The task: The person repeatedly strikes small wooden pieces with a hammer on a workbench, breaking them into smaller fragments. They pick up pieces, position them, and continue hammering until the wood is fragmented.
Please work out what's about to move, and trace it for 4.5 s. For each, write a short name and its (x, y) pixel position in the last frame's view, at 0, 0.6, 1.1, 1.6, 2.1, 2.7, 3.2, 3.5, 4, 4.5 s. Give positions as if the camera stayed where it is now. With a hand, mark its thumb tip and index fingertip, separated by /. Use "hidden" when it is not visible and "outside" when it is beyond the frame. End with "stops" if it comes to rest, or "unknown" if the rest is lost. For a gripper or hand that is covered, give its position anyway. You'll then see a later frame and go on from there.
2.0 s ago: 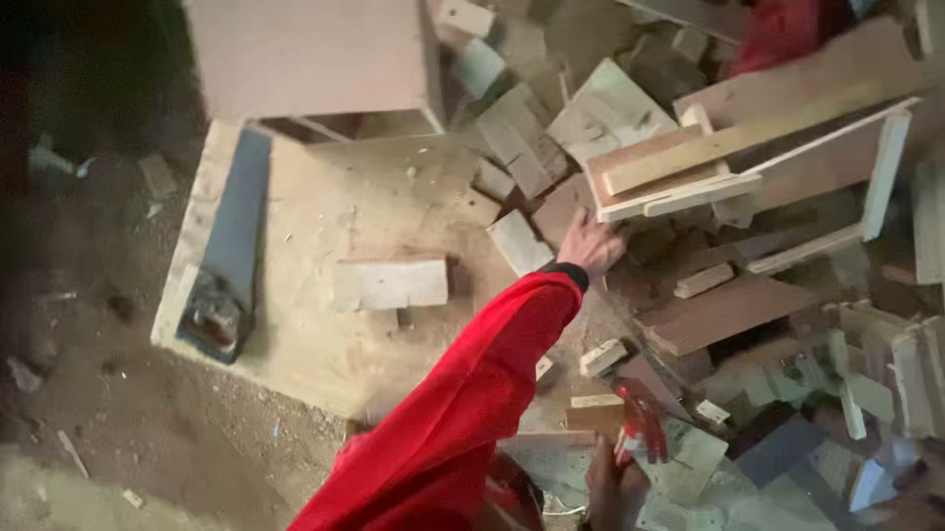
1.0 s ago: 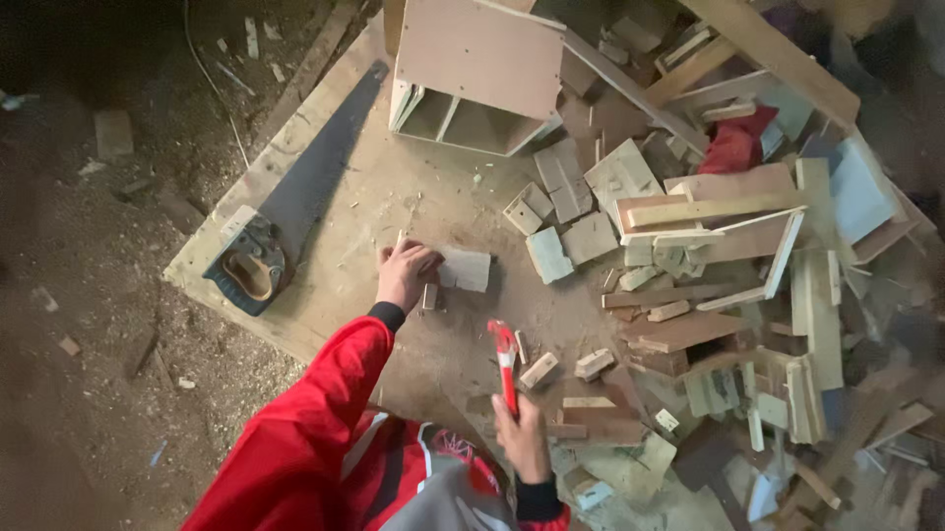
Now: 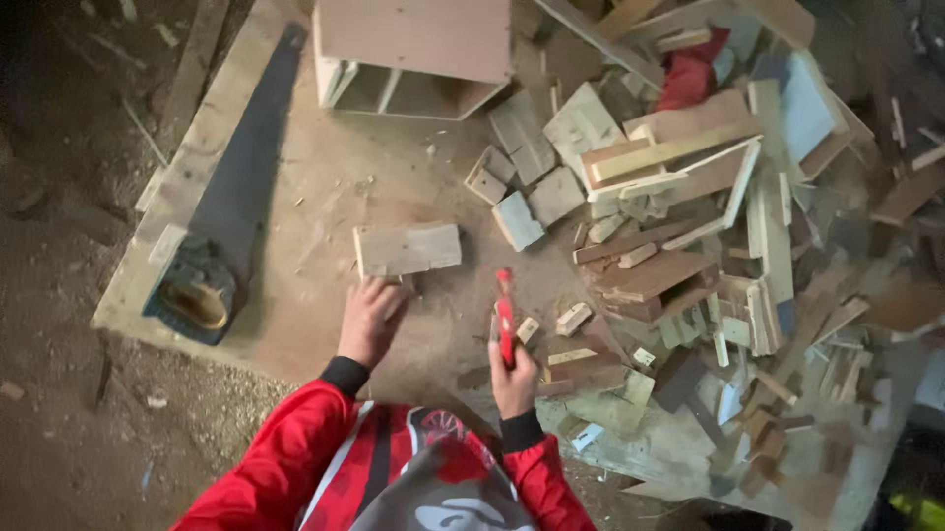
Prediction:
red claw hammer: (505, 322) (575, 337) (575, 286) (535, 354) (391, 398) (378, 439) (324, 454) (267, 459) (289, 458) (293, 460)
hand saw with black and orange handle: (229, 199) (229, 199) (229, 199) (229, 199) (229, 199) (229, 199) (229, 199) (233, 269) (221, 272) (221, 272)
pale blue wooden block: (517, 221) (542, 245) (508, 347) (397, 421) stops
left hand: (408, 307)/(409, 296) (540, 242)/(549, 234) (496, 359)/(503, 344) (441, 375)/(442, 367) (326, 508)/(314, 511) (201, 484)/(198, 479) (82, 438)/(77, 423) (107, 425)/(104, 415) (81, 383)/(72, 381) (110, 365)/(109, 353)
right hand: (496, 345)/(500, 348) (565, 349)/(567, 373) (569, 300)/(568, 308) (526, 376)/(528, 380) (406, 419)/(413, 415) (361, 455)/(372, 443) (296, 461)/(311, 458) (240, 478)/(265, 501) (264, 473)/(286, 500) (268, 475)/(289, 501)

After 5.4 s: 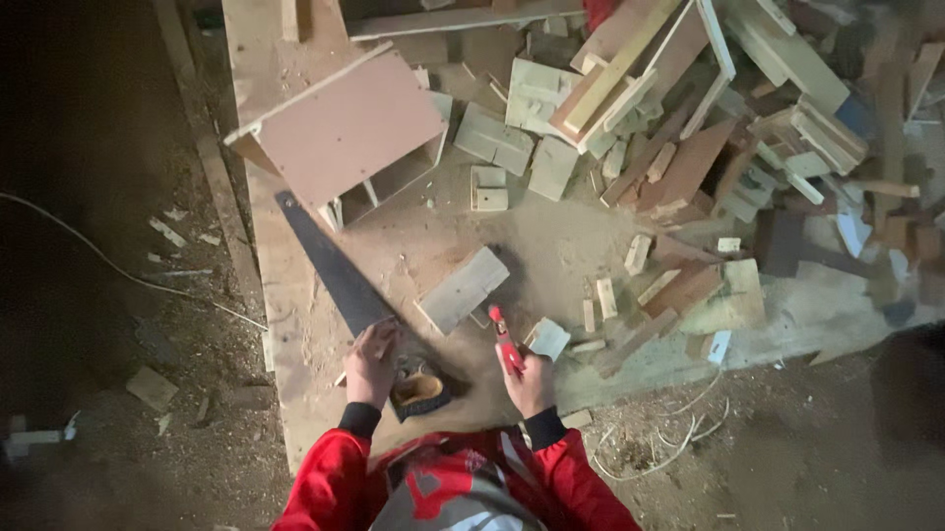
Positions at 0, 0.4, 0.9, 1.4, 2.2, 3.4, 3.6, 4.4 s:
red claw hammer: (506, 345) (514, 287) (484, 223) (404, 97) (430, 97) (484, 151) (515, 205) (551, 352)
thin pale wooden strip: (291, 18) (291, 18) (291, 18) (291, 18) (291, 18) (348, 93) (428, 212) (502, 367)
left hand: (393, 340)/(392, 325) (408, 289)/(407, 283) (414, 203)/(416, 192) (418, 194)/(420, 184) (262, 159)/(296, 147) (325, 145)/(312, 121) (378, 241)/(370, 206) (458, 396)/(462, 379)
right hand: (500, 349)/(506, 359) (511, 293)/(520, 298) (475, 217)/(479, 222) (409, 108)/(409, 91) (421, 107)/(425, 98) (458, 154)/(464, 142) (484, 228)/(484, 220) (528, 352)/(536, 361)

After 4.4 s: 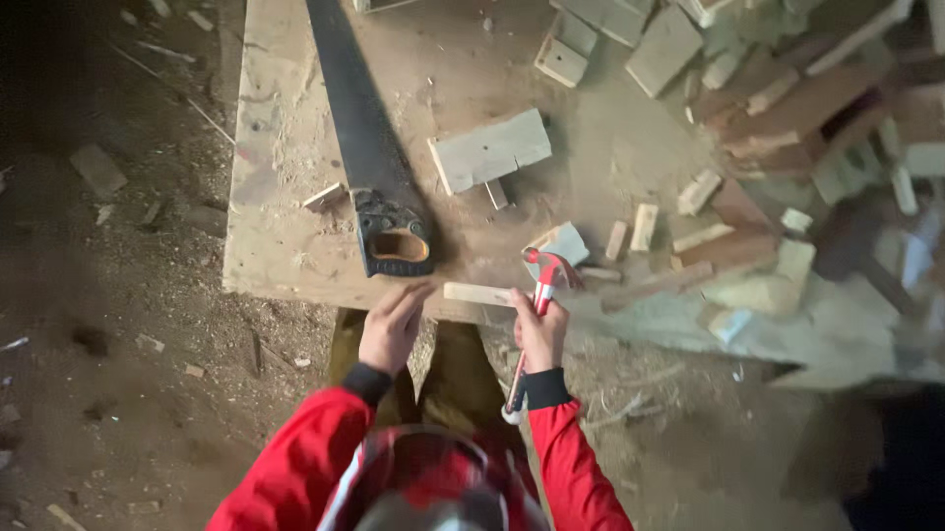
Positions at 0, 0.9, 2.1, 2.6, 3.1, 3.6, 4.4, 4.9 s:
red claw hammer: (542, 299) (557, 364) (555, 321) (561, 324) (542, 320) (558, 319) (612, 343) (546, 303)
thin pale wooden strip: (481, 295) (483, 242) (478, 258) (477, 258) (474, 263) (464, 263) (461, 270) (455, 269)
left hand: (420, 306)/(430, 289) (485, 273)/(486, 259) (481, 273)/(481, 259) (479, 277)/(480, 262) (480, 275)/(479, 265) (459, 286)/(458, 259) (452, 289)/(456, 272) (451, 285)/(454, 266)
right hand: (517, 290)/(521, 303) (539, 392)/(539, 381) (543, 348)/(543, 353) (540, 340)/(537, 346) (531, 343)/(536, 354) (541, 344)/(537, 341) (556, 338)/(551, 338) (536, 332)/(537, 339)

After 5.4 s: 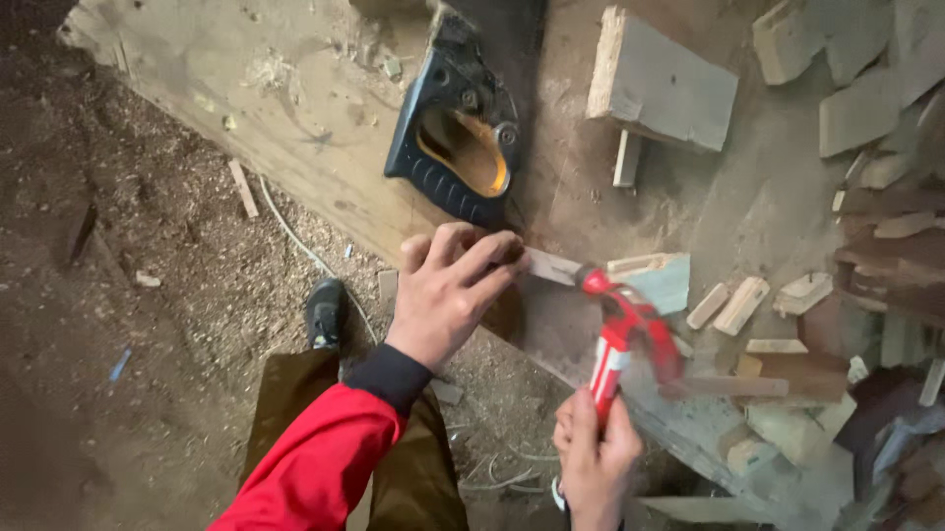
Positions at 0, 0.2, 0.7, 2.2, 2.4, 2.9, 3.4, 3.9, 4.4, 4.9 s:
red claw hammer: (611, 358) (757, 499) (586, 361) (603, 355) (798, 501) (595, 348) (609, 361) (598, 342) (669, 382) (592, 340)
right hand: (585, 402)/(578, 413) (629, 456)/(627, 465) (556, 394)/(548, 400) (583, 403)/(580, 393) (699, 475)/(683, 458) (583, 393)/(582, 391) (593, 403)/(593, 394) (579, 383)/(573, 396) (624, 399)/(616, 392) (578, 379)/(574, 381)

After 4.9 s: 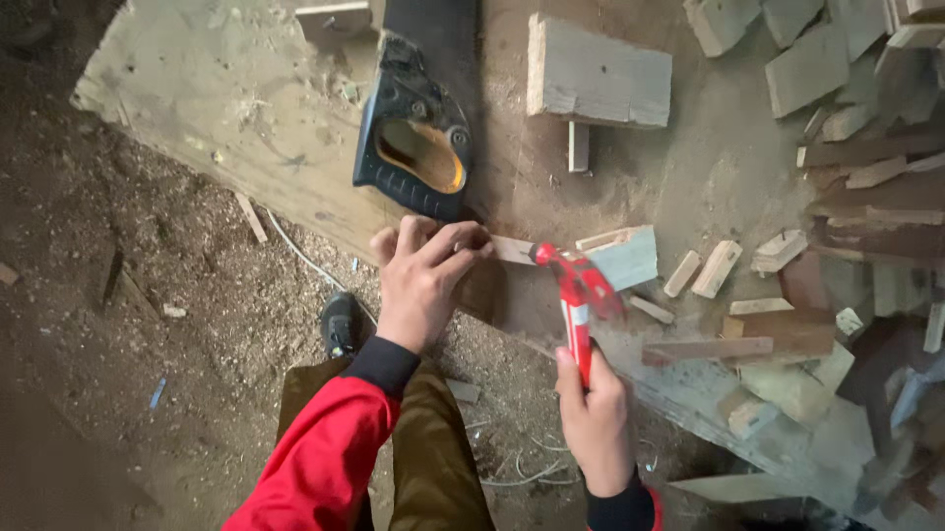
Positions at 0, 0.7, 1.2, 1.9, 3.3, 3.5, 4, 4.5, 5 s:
red claw hammer: (577, 320) (565, 315) (568, 319) (561, 315) (577, 319) (597, 316) (562, 319) (547, 306) (666, 373)
left hand: (475, 259)/(481, 251) (474, 266)/(487, 250) (480, 259)/(486, 249) (478, 262)/(482, 255) (483, 268)/(487, 242) (476, 263)/(477, 242) (458, 274)/(480, 238) (457, 273)/(475, 240) (466, 268)/(475, 241)
right hand: (566, 358)/(564, 362) (559, 349)/(562, 357) (552, 355)/(552, 353) (550, 341)/(558, 349) (565, 357)/(564, 367) (576, 355)/(568, 369) (551, 348)/(556, 355) (541, 342)/(552, 326) (606, 380)/(588, 388)

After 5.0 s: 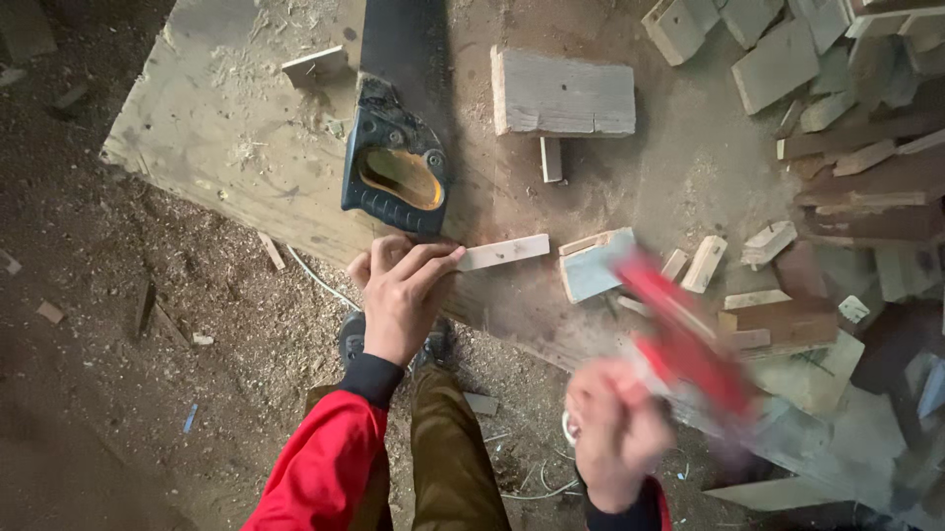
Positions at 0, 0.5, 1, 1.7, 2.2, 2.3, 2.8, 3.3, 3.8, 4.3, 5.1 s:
red claw hammer: (653, 366) (534, 331) (561, 366) (623, 402) (547, 315) (545, 320) (572, 350) (532, 320) (628, 402) (534, 314) (592, 354)
left hand: (454, 277)/(460, 250) (458, 278)/(460, 253) (447, 283)/(459, 254) (456, 286)/(464, 255) (458, 280)/(459, 252) (456, 281)/(460, 253) (450, 288)/(463, 256) (457, 283)/(459, 259) (451, 284)/(460, 255) (451, 285)/(458, 258) (438, 292)/(457, 258)
right hand: (593, 376)/(579, 386) (529, 358)/(536, 358) (548, 430)/(558, 425) (561, 442)/(564, 451) (549, 407)/(546, 434) (549, 407)/(546, 436) (556, 420)/(549, 437) (536, 404)/(535, 430) (573, 438)/(561, 440) (541, 397)/(538, 427) (564, 423)/(553, 441)

